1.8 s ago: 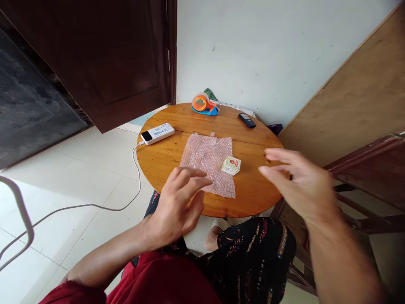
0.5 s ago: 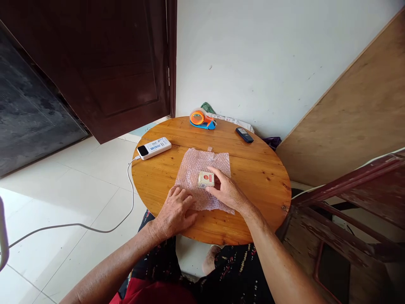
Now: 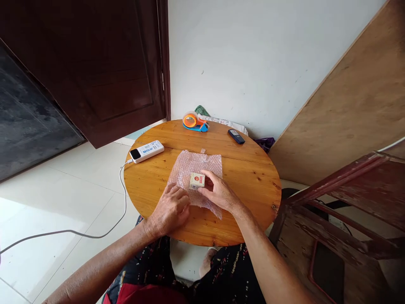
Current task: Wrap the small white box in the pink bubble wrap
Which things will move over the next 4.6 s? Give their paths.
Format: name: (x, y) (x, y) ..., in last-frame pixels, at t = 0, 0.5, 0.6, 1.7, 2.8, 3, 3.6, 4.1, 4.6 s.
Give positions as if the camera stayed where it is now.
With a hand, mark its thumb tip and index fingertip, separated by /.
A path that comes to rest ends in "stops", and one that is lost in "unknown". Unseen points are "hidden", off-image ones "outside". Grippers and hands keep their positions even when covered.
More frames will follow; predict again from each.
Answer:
pink bubble wrap sheet: (197, 181) (201, 170) (200, 171) (203, 178) (195, 173) (197, 172) (208, 179) (209, 179) (206, 175)
left hand: (185, 202)/(187, 206) (191, 175)/(193, 176) (192, 176)/(193, 177) (193, 181)/(197, 176) (178, 180)/(174, 179) (183, 177)/(180, 178) (195, 185)/(196, 188) (199, 186)/(199, 184) (203, 183)/(200, 184)
right hand: (199, 187)/(197, 172) (205, 182)/(204, 172) (205, 179)/(205, 176) (216, 180)/(212, 177) (196, 187)/(191, 184) (195, 187)/(190, 179) (220, 189)/(218, 172) (214, 184)/(225, 174) (206, 180)/(210, 168)

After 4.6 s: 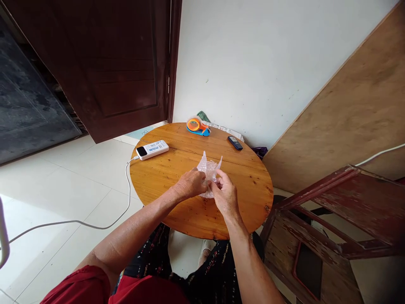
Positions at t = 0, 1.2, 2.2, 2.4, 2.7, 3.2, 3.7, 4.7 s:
left hand: (206, 183)/(203, 184) (202, 184)/(202, 169) (208, 168)/(207, 158) (206, 167)/(206, 157) (198, 177)/(202, 174) (207, 189)/(202, 188) (202, 191)/(202, 190) (202, 190)/(206, 183)
right hand: (209, 180)/(212, 170) (201, 189)/(205, 168) (205, 192)/(209, 170) (205, 190)/(209, 170) (207, 189)/(205, 168) (211, 180)/(205, 167) (207, 173)/(209, 174) (202, 170)/(203, 171)

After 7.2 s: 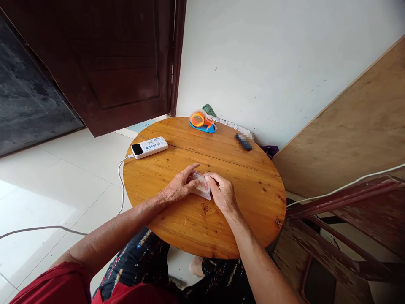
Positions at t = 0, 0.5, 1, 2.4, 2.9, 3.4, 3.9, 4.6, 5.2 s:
left hand: (198, 182)/(199, 165) (198, 181)/(199, 176) (198, 182)/(202, 166) (196, 183)/(196, 168) (198, 183)/(198, 167) (197, 183)/(200, 167) (198, 181)/(198, 165) (196, 184)/(199, 169) (197, 188)/(197, 165)
right hand: (207, 175)/(201, 177) (208, 183)/(198, 179) (209, 188)/(200, 181) unknown

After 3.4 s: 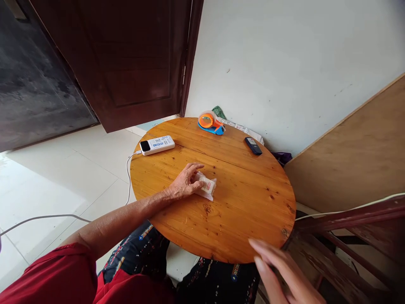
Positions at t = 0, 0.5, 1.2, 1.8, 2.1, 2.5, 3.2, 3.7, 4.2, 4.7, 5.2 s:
pink bubble wrap sheet: (204, 186) (204, 186) (204, 185) (204, 184) (205, 184) (209, 180) (209, 179) (208, 182) (213, 174) (210, 176) (210, 168)
left hand: (202, 183)/(205, 167) (203, 181)/(204, 166) (201, 185)/(204, 170) (202, 188)/(203, 166) (202, 191)/(203, 166) (201, 193)/(207, 161) (207, 173)/(209, 169) (211, 162)/(213, 160) (203, 158)/(204, 155) (209, 170)/(204, 162) (191, 152)/(189, 152)
right hand: (247, 247)/(241, 230) (214, 191)/(209, 182) (211, 183)/(205, 185) (212, 184)/(207, 185) (215, 175)/(211, 178) (221, 159)/(219, 164) (222, 159)/(222, 168) (211, 163)/(216, 171) (228, 159)/(229, 168) (225, 159)/(219, 163) (233, 160)/(234, 169)

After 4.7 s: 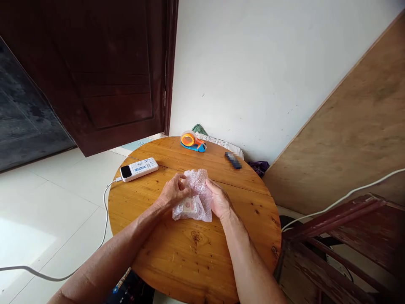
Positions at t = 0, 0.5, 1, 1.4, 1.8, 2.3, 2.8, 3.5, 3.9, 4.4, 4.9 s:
small white box with red logo: (191, 205) (189, 200) (188, 198) (189, 200) (189, 203) (189, 203) (189, 203) (189, 201) (238, 194) (241, 199) (241, 199)
pink bubble wrap sheet: (194, 197) (193, 188) (193, 191) (194, 190) (186, 195) (185, 199) (186, 206) stops
left hand: (192, 190)/(187, 181) (173, 173)/(171, 172) (177, 184)/(181, 172) (173, 198)/(184, 185) (178, 237)/(184, 234) (180, 228)/(188, 233) (203, 226)/(206, 227) (212, 236)/(221, 220) (213, 239)/(218, 222) (211, 236)/(221, 220) (184, 211)/(189, 196)
right hand: (205, 178)/(201, 181) (214, 177)/(216, 186) (212, 182)/(212, 180) (214, 183)/(214, 179) (212, 185)/(214, 179) (211, 184)/(214, 179) (214, 185)/(220, 178) (197, 200)/(191, 185) (238, 198)/(237, 185) (212, 203)/(200, 194) (211, 210)/(199, 196)

